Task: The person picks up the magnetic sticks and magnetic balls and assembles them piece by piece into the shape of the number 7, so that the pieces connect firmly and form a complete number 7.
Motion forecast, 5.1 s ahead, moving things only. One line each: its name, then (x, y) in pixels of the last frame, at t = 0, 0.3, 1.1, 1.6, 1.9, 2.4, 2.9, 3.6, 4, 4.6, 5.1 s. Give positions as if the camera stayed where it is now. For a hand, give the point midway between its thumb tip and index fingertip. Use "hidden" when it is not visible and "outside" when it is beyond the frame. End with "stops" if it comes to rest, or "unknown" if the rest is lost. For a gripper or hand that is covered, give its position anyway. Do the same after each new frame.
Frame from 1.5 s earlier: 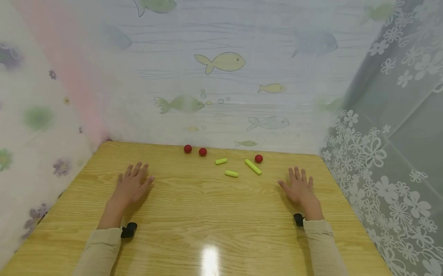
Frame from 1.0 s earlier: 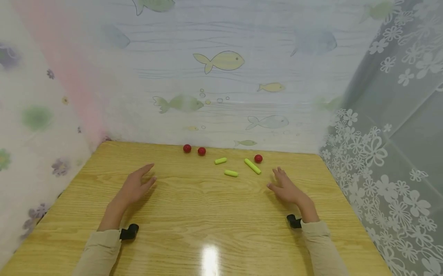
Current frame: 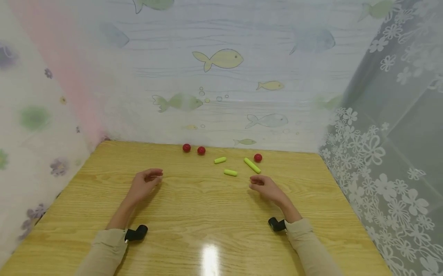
red magnetic ball: (186, 148) (186, 148) (186, 148) (186, 148) (186, 148) (186, 148) (186, 148) (186, 148) (187, 152) (187, 149) (194, 153)
left hand: (160, 174) (162, 173) (175, 172) (178, 168) (178, 165) (180, 157) (181, 154) (185, 155) (183, 152) (183, 148) (187, 151)
right hand: (248, 182) (244, 181) (235, 175) (232, 172) (232, 173) (231, 173) (233, 175) stops

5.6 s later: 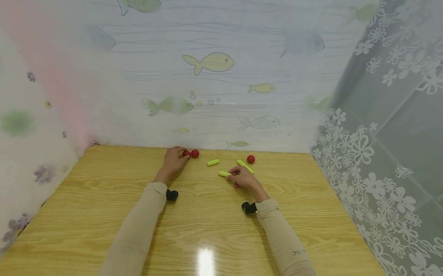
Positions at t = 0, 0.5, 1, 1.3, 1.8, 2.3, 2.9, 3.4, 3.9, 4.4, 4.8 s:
red magnetic ball: (186, 153) (182, 155) (176, 154) (180, 155) (181, 157) (183, 163) (189, 170) (193, 174) (196, 175) stops
short yellow-green magnetic stick: (225, 175) (225, 174) (227, 171) (229, 170) (229, 169) (222, 172) (218, 174) (214, 175) (211, 175) stops
left hand: (186, 153) (181, 154) (177, 154) (179, 154) (181, 156) (182, 163) (187, 169) (192, 173) (195, 174) stops
right hand: (226, 176) (226, 175) (227, 173) (229, 172) (229, 169) (223, 171) (219, 173) (215, 175) (212, 175) stops

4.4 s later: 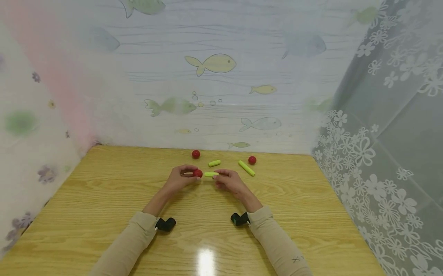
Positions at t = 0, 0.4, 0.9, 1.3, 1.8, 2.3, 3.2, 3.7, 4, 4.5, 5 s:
right hand: (212, 175) (212, 173) (211, 172) (212, 173) (213, 174) (214, 175) (217, 178) (220, 178) (221, 178) (224, 178) (226, 177)

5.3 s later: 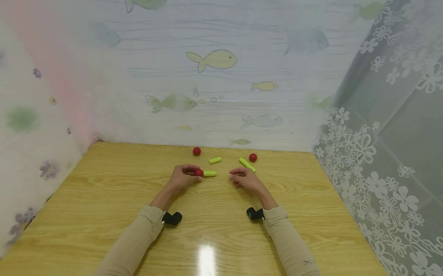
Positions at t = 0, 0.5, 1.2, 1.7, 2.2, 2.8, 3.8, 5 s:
right hand: (228, 175) (229, 175) (234, 171) (240, 165) (247, 161) (253, 156) (250, 155) (253, 160)

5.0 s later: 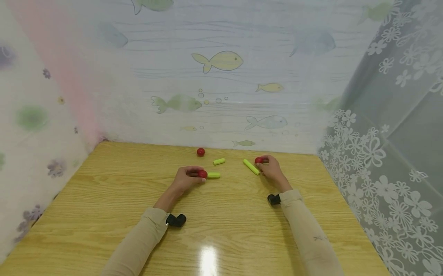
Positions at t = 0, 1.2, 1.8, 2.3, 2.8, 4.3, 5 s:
red magnetic ball: (203, 175) (202, 175) (202, 175) (202, 173) (202, 172) (203, 169) (204, 164)
short yellow-green magnetic stick: (214, 176) (213, 176) (214, 175) (213, 174) (213, 173) (214, 169) (214, 165)
red magnetic ball: (259, 161) (254, 162) (246, 166) (241, 173) (236, 175) (229, 172) (226, 167)
left hand: (203, 173) (202, 174) (202, 174) (202, 172) (202, 172) (203, 168) (203, 163)
right hand: (257, 161) (252, 161) (244, 166) (239, 172) (234, 176) (227, 173) (224, 167)

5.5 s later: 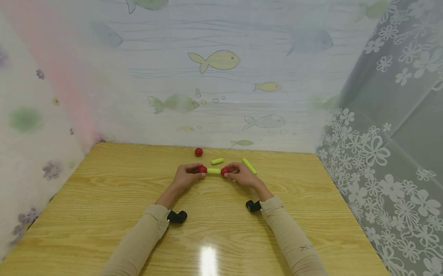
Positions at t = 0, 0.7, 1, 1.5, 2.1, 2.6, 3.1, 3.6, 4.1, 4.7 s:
left hand: (202, 169) (202, 170) (202, 170) (202, 170) (204, 177) stops
right hand: (222, 172) (223, 172) (223, 172) (224, 172) (232, 170) (242, 162) (250, 167) (250, 171) stops

